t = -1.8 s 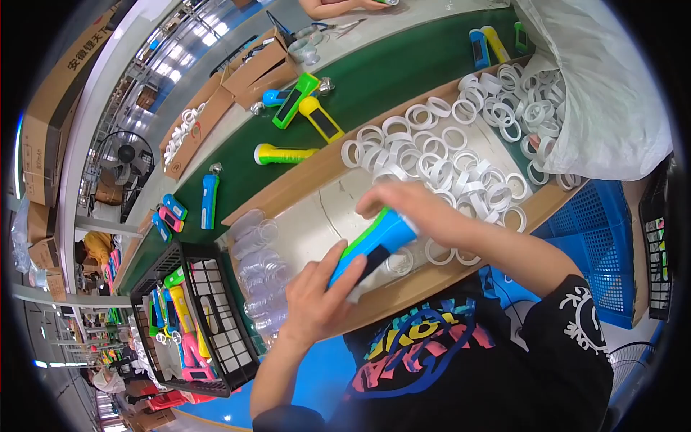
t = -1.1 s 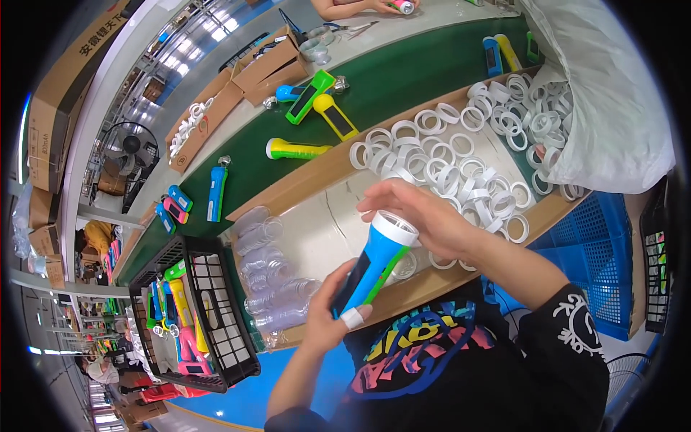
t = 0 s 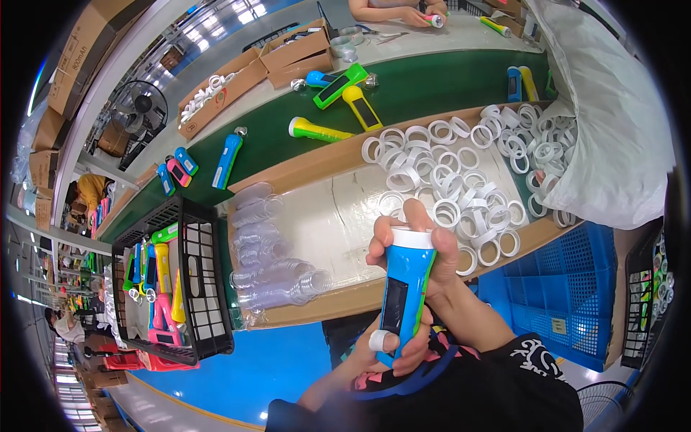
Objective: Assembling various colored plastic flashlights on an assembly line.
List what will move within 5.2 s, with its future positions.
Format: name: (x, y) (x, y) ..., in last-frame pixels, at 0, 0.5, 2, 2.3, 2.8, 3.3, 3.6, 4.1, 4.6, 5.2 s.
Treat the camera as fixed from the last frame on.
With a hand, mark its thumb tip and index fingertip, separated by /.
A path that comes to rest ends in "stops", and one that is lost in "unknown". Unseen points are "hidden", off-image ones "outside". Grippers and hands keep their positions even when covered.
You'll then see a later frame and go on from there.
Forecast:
blue and green flashlight: (405, 292) (379, 258) (324, 116) stops
green and yellow flashlight: (340, 85) (340, 85) (340, 85) (367, 73) (343, 85) (304, 177) (316, 216) (333, 268) (349, 239) (352, 239)
white plastic ring: (412, 237) (386, 210) (294, 117) stops
white plastic ring: hidden hidden (381, 190) (391, 181) (406, 168) (379, 185) (385, 216) (412, 277) (397, 245) (384, 219)
left hand: (386, 341)/(431, 313) (382, 284)/(385, 264) (365, 176)/(367, 167) (354, 94)/(348, 76) (318, 111)/(313, 82) (248, 238)/(281, 189) (262, 256)/(283, 211) (301, 313)/(309, 258) (319, 274)/(321, 241) (320, 276)/(325, 238)
right hand: (441, 231)/(422, 236) (409, 198)/(393, 198) (376, 203)/(382, 154) (387, 192)/(394, 147) (395, 173)/(422, 135) (377, 204)/(384, 158) (378, 240)/(374, 190) (389, 317)/(358, 241) (380, 186)/(354, 201) (375, 191)/(354, 204)

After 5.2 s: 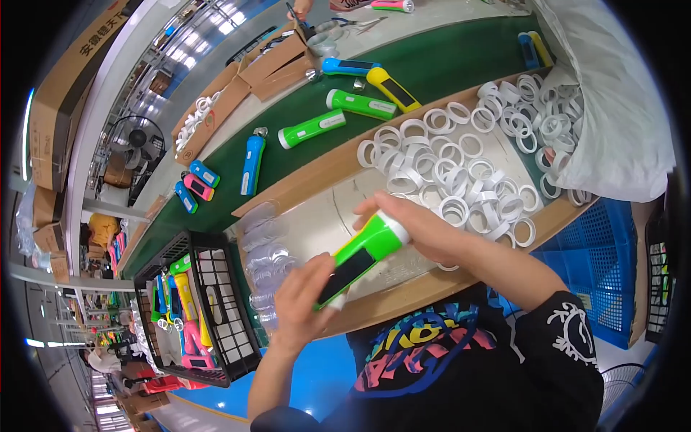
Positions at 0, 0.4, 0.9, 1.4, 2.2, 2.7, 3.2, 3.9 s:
green and yellow flashlight: (360, 257) (362, 245) (375, 265) (370, 339) (358, 282) (374, 233) (336, 136) (336, 136)
white plastic ring: (393, 226) (393, 206) (372, 223) (344, 317) (354, 237) (376, 189) (302, 135) (302, 135)
white plastic ring: hidden hidden hidden hidden hidden hidden (385, 232) (382, 199)
left hand: (334, 292)/(333, 259) (356, 274)/(340, 238) (379, 281)/(366, 255) (413, 329)/(420, 312) (361, 295)/(399, 279) (401, 283)/(393, 267) (292, 213)/(290, 198) (350, 201)/(345, 191)
right hand: (378, 202)/(359, 216) (379, 179)/(364, 203) (376, 209)/(369, 203) (395, 242)/(385, 236) (393, 211)/(380, 220) (380, 208)/(377, 199) (391, 254)/(391, 234) (387, 220)/(377, 175)

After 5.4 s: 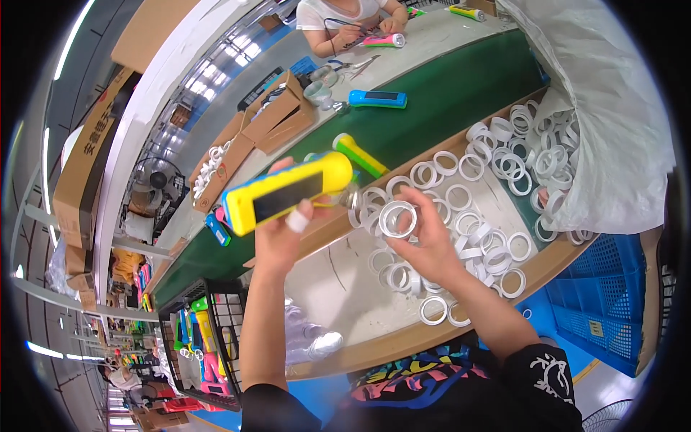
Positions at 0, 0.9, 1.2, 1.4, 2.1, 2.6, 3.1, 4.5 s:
yellow and blue flashlight: (287, 192) (268, 332) (297, 330) (318, 332) (344, 315) (339, 337) (355, 338) (372, 342)
white plastic ring: (397, 219) (367, 275) (379, 294) (389, 297) (390, 284) (389, 307) hidden (386, 304)
left hand: (312, 198)/(288, 162) (301, 347)/(263, 305) (321, 345)/(292, 304) (344, 346)/(320, 301) (319, 337)/(331, 317) (335, 356)/(330, 326) (340, 361)/(342, 329) (391, 370)/(382, 334)
right hand: (392, 241)/(402, 191) (370, 306)/(361, 275) (352, 330)/(341, 279) (350, 325)/(345, 295) (365, 265)/(350, 271) (360, 328)/(338, 301) (378, 314)/(359, 304) (382, 315)/(381, 308)

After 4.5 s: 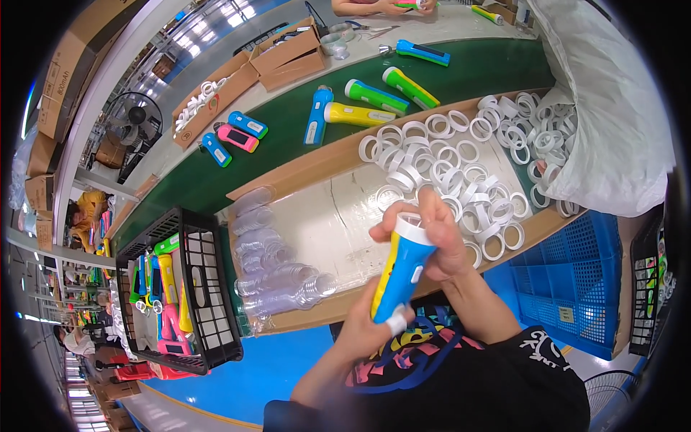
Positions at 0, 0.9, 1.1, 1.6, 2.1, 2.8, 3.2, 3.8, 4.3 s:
yellow and blue flashlight: (401, 270) (302, 121) stops
blue and green flashlight: (422, 53) (426, 52) (434, 54) (370, 102) (335, 238) (335, 238) (331, 235) (330, 246) (306, 260)
white plastic ring: (416, 228) (285, 106) stops
white plastic ring: hidden (391, 198) (391, 198) (391, 198) (388, 201) (356, 209) (359, 200) (370, 195) (358, 211)
left hand: (408, 311)/(397, 271) (317, 171)/(302, 151) (320, 171)/(305, 153) (318, 173)/(310, 150) (272, 207)/(274, 196) (302, 219)/(299, 209) (352, 244)/(343, 229) (327, 299)/(333, 271) (299, 305)/(293, 258)
right hand: (433, 224)/(423, 223) (440, 73)/(447, 52) (447, 71)/(450, 45) (406, 121)/(404, 108) (380, 222)/(388, 198) (363, 228)/(353, 196) (363, 227)/(354, 178) (367, 220)/(363, 167) (363, 237)/(355, 201)

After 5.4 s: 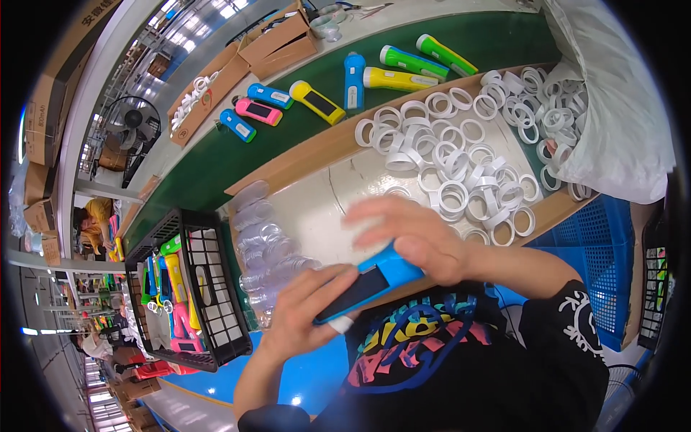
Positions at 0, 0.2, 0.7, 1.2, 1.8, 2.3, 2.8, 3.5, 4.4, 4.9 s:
blue and green flashlight: (415, 63) (415, 63) (415, 63) (415, 63) (415, 63) (427, 59) (455, 54) stops
green and yellow flashlight: (401, 80) (401, 80) (401, 80) (401, 80) (401, 80) (410, 77) (444, 68) stops
blue and green flashlight: (369, 281) (379, 235) (398, 259) (400, 267) (348, 214) (262, 141) stops
blue and green flashlight: (354, 83) (354, 83) (354, 83) (354, 83) (354, 83) (354, 83) (350, 78) (325, 179) (329, 168) (316, 182)
white plastic ring: (385, 54) (385, 54) (385, 54) (385, 54) (385, 54) (406, 53) (428, 44) stops
white plastic ring: (366, 77) (366, 77) (366, 77) (366, 77) (366, 77) (389, 74) (414, 63) stops
white plastic ring: (405, 209) (414, 211) (401, 208) (416, 229) (356, 161) (272, 114) stops
white plastic ring: hidden hidden hidden hidden (397, 199) (397, 199) (397, 199) (368, 231) (391, 195) (401, 181)
left hand: (348, 306)/(359, 271) (347, 282)/(372, 240) (358, 272)/(409, 262) (415, 302)/(403, 272) (321, 217)/(347, 215) (326, 227)/(331, 200) (400, 233)/(406, 209) (264, 199)/(264, 188) (350, 191)/(342, 168) (331, 228)/(328, 209)
right hand: (388, 224)/(362, 237) (386, 170)/(369, 197) (414, 199)/(385, 186) (429, 235)/(421, 222) (411, 146)/(404, 147) (415, 76)/(419, 70) (353, 96)/(353, 83) (381, 251)/(369, 226) (404, 174)/(380, 183) (415, 162)/(392, 174)

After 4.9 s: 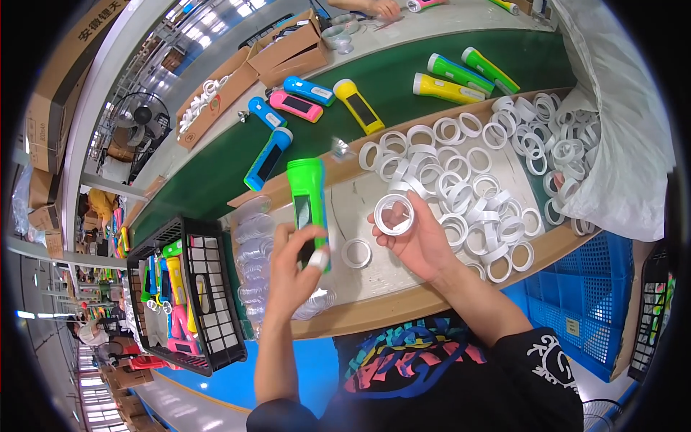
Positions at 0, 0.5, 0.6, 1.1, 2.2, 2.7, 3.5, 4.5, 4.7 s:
blue and green flashlight: (309, 211) (346, 261) (350, 259) (343, 283) (379, 273) (364, 257) (388, 350) (294, 125) (294, 125)
white plastic ring: (394, 214) (388, 216) (389, 217) (383, 236) (410, 258) (391, 223) (388, 319) (258, 136) (258, 136)
left hand: (323, 255)/(320, 237) (326, 326)/(350, 299) (327, 321)/(349, 285) (322, 329)/(328, 294) (342, 307)/(365, 278) (354, 292)/(352, 256) (387, 373)/(422, 338) (265, 221)/(264, 203) (260, 222)/(264, 208)
right hand: (411, 192)/(387, 205) (404, 196)/(385, 206) (402, 198)/(381, 203) (393, 209)/(367, 218) (384, 210)/(367, 234) (387, 197)/(366, 206) (432, 270)/(405, 265) (360, 272)/(348, 248) (353, 264)/(345, 234)

